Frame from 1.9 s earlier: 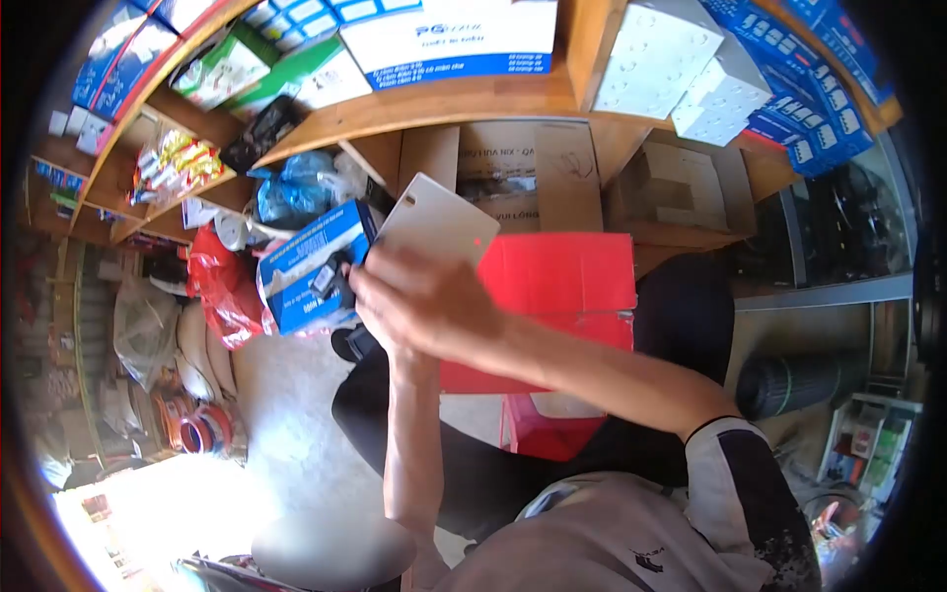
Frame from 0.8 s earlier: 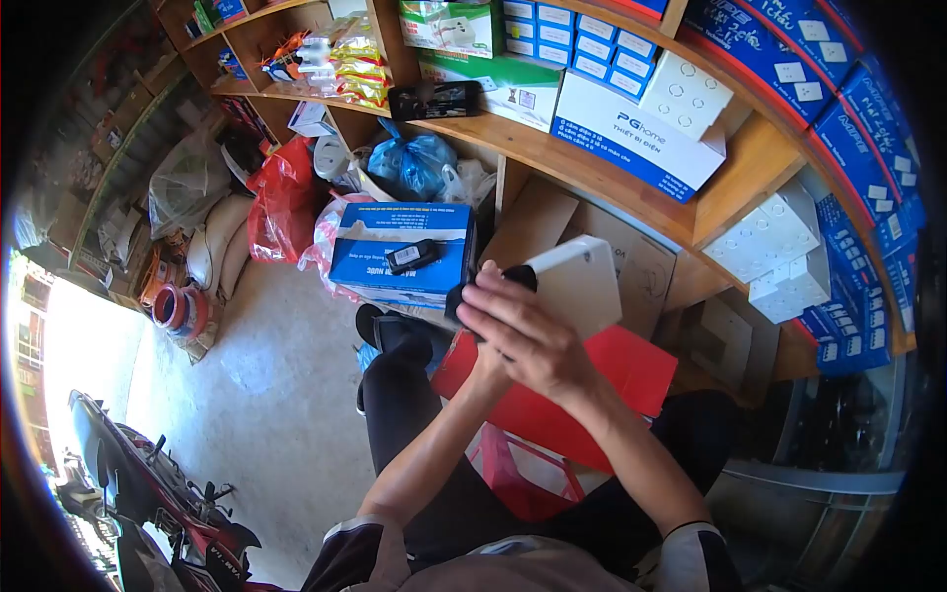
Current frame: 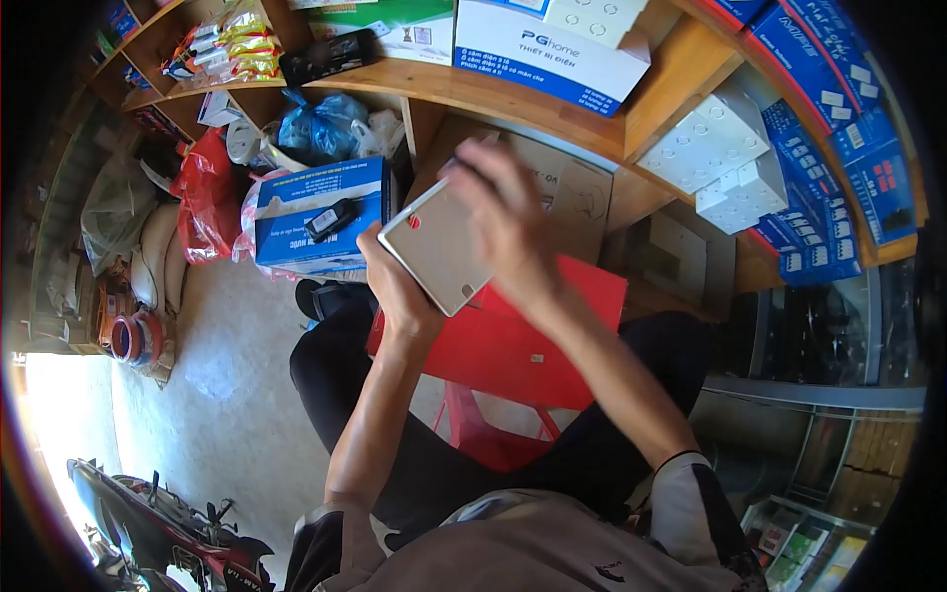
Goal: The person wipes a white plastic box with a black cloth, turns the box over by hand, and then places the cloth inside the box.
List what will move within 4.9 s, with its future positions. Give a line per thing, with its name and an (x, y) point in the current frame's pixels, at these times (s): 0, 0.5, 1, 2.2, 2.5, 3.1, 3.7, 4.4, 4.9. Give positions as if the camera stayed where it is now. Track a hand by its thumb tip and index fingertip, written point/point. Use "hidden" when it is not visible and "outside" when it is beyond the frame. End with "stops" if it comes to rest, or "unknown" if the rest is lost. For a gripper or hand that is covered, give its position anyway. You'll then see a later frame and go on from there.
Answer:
white plastic box: (440, 249) (472, 224) (479, 284) (431, 377) (449, 415) (549, 429) (574, 474) (471, 461) (482, 411)
black cloth: (451, 166) (456, 222) (588, 261) (471, 283) (479, 284) (616, 398) (580, 347) (638, 428) (643, 409)
left hand: (375, 234)/(412, 218) (360, 243)/(398, 224) (357, 235)/(423, 223) (439, 247)/(426, 308) (454, 268)/(441, 329) (592, 192)/(497, 351) (659, 262)/(529, 395) (518, 331)/(486, 397) (462, 295)/(459, 365)
right hand: (449, 228)/(435, 197) (429, 276)/(404, 268) (564, 247)/(525, 253) (505, 316)/(515, 297) (513, 332)/(497, 297) (605, 405)/(586, 400) (589, 462)/(573, 394) (649, 426)/(624, 358) (660, 328)/(643, 291)

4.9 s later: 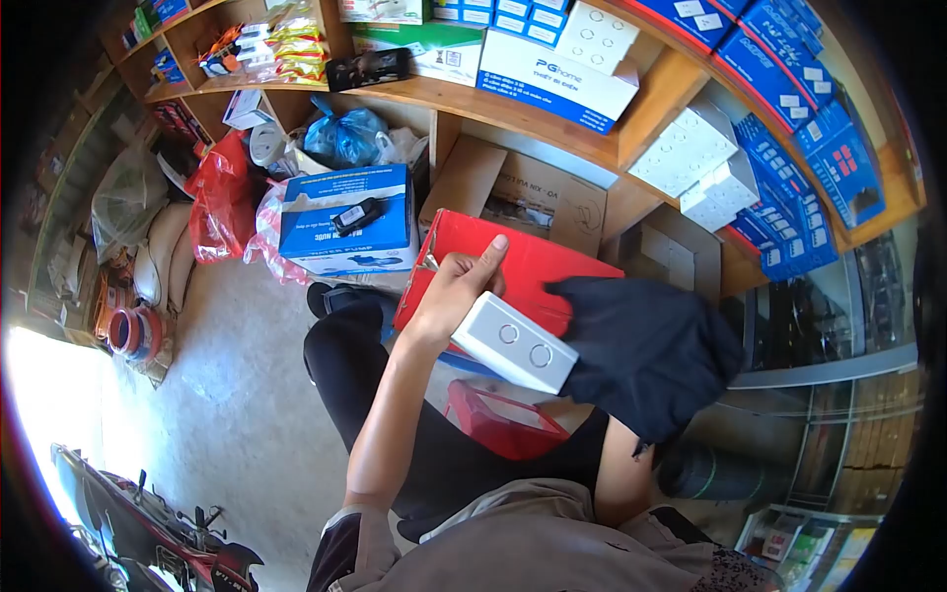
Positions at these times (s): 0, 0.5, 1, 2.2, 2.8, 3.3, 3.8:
white plastic box: (515, 343) (497, 271) (508, 272) hidden hidden (493, 269) (478, 260)
black cloth: (648, 352) (660, 313) (713, 350) (512, 305) (506, 233) (534, 283) (495, 272)
left hand: (501, 241)/(495, 304) (429, 212)/(448, 264) (439, 214)/(454, 263) (454, 242)/(482, 285) (454, 241)/(466, 296) (464, 251)/(476, 304) (462, 244)/(476, 294)
right hand: (655, 278)/(637, 253) (699, 323)/(684, 268) (763, 326)/(761, 300) (478, 331)/(477, 291) (474, 271)/(481, 255) (536, 225)/(532, 220) (499, 246)/(504, 230)

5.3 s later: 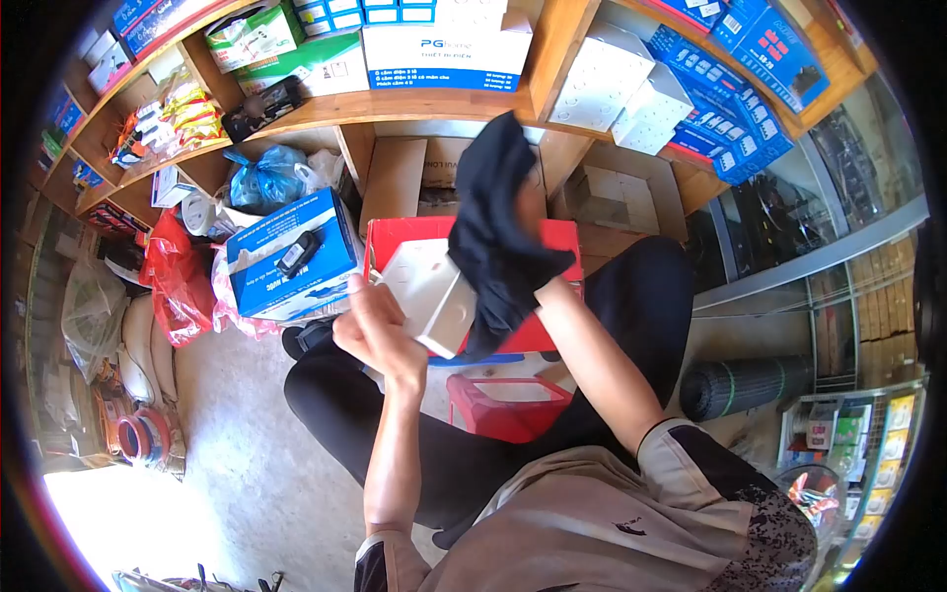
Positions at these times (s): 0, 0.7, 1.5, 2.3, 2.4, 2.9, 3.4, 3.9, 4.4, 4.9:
white plastic box: (429, 293) (516, 305) (406, 221) (443, 259) (437, 260) (407, 267) (405, 256) stops
black cloth: (496, 229) (543, 248) (523, 234) (531, 251) (447, 268) (438, 251) (423, 258) (542, 252) (602, 281) (574, 292)
left hand: (356, 275)/(394, 323) (464, 287)/(507, 304) (418, 243)/(419, 243) (366, 250)/(409, 288) (377, 255)/(417, 291) (351, 252)/(385, 295) (376, 246)/(397, 291) (345, 237)/(376, 285) (332, 246)/(373, 291) (331, 252)/(371, 293)
right hand: (498, 162)/(485, 146) (569, 260)/(532, 253) (561, 200)/(545, 195) (489, 248)/(485, 209) (439, 290)/(438, 239) (416, 278)/(404, 237) (415, 277)/(402, 243) (532, 229)/(526, 201) (552, 271)/(554, 238) (530, 259)/(535, 225)

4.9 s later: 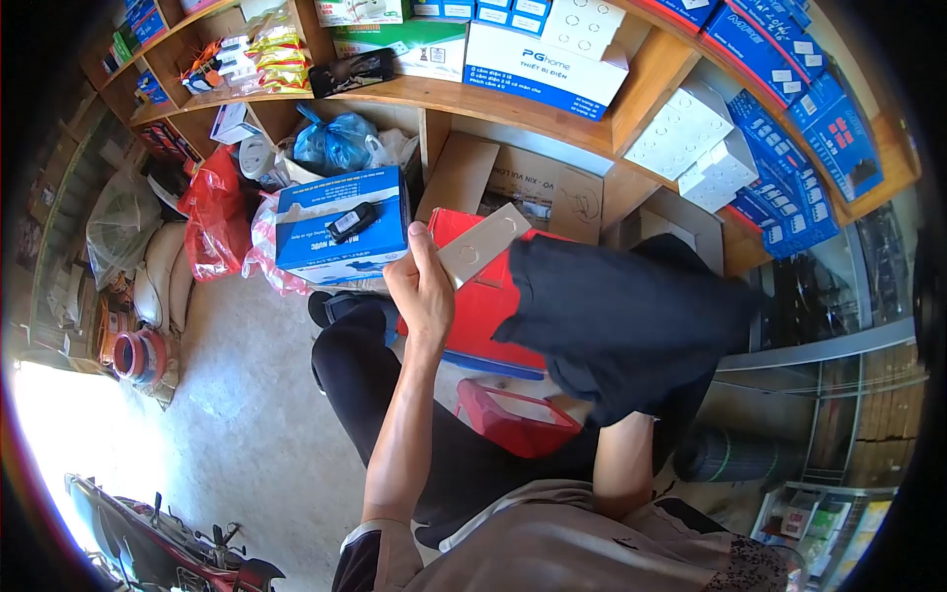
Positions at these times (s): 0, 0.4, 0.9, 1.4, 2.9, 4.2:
white plastic box: (482, 246) (484, 246) (513, 226) (485, 257) (475, 260) (496, 267)
black cloth: (629, 323) (585, 325) (512, 305) (527, 287) (522, 291) (536, 278)
left hand: (413, 226)/(438, 276) (417, 229)/(444, 281) (443, 236)/(461, 286) (456, 234)/(469, 289) (450, 236)/(471, 289) (469, 241)/(476, 298)
right hand: (597, 282)/(608, 252) (558, 303)/(563, 274) (470, 302)/(476, 264) (484, 284)/(488, 260) (486, 300)/(493, 261) (503, 277)/(514, 237)

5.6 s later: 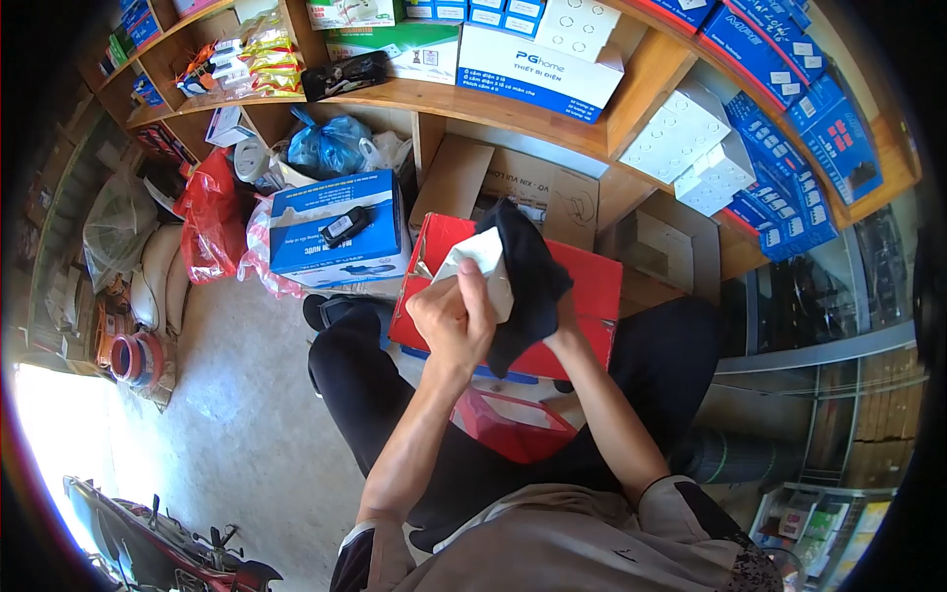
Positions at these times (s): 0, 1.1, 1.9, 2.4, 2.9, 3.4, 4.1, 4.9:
white plastic box: (481, 271) hidden hidden (496, 229) (490, 253) (485, 276) (512, 292) (513, 294)
black cloth: (528, 281) (523, 272) (539, 308) (485, 324) (494, 291) (506, 270) (538, 264) (561, 229)
left hand: (470, 260)/(470, 307) (463, 234)/(465, 277) (418, 239)/(438, 278) (413, 236)/(432, 282) (420, 247)/(444, 300) (444, 248)/(455, 296) (487, 264)/(491, 309) (457, 276)/(469, 319)
right hand: (496, 281)/(502, 245) (491, 277)/(496, 270) (522, 309)/(522, 259) (443, 347)/(436, 289) (465, 300)/(474, 266) (497, 241)/(505, 237) (517, 255)/(528, 249) (544, 209)/(547, 212)

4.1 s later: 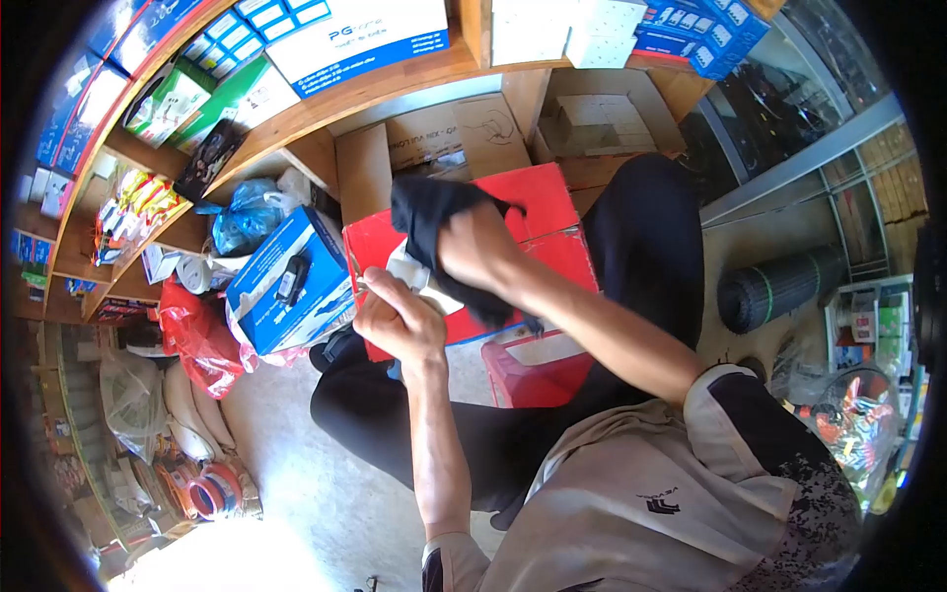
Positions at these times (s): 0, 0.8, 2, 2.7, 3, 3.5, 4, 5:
white plastic box: (419, 278) (406, 289) (371, 292) (418, 268) (401, 250) (377, 223) (356, 200) (378, 207)
black cloth: (436, 229) (441, 180) (406, 231) (473, 236) (450, 173) (367, 167) (369, 152) (388, 159)
left hand: (372, 270)/(413, 303) (337, 310)/(386, 332) (308, 310)/(362, 337) (331, 273)/(383, 290) (383, 173)/(405, 198) (322, 187)/(363, 209) (310, 202)/(348, 227) (329, 203)/(370, 235)
right hand: (410, 235)/(418, 222) (411, 172)/(418, 172) (379, 264)/(378, 249) (446, 197)/(425, 216) (429, 195)/(442, 182) (334, 192)/(344, 178) (342, 168)/(341, 153) (364, 178)/(367, 168)

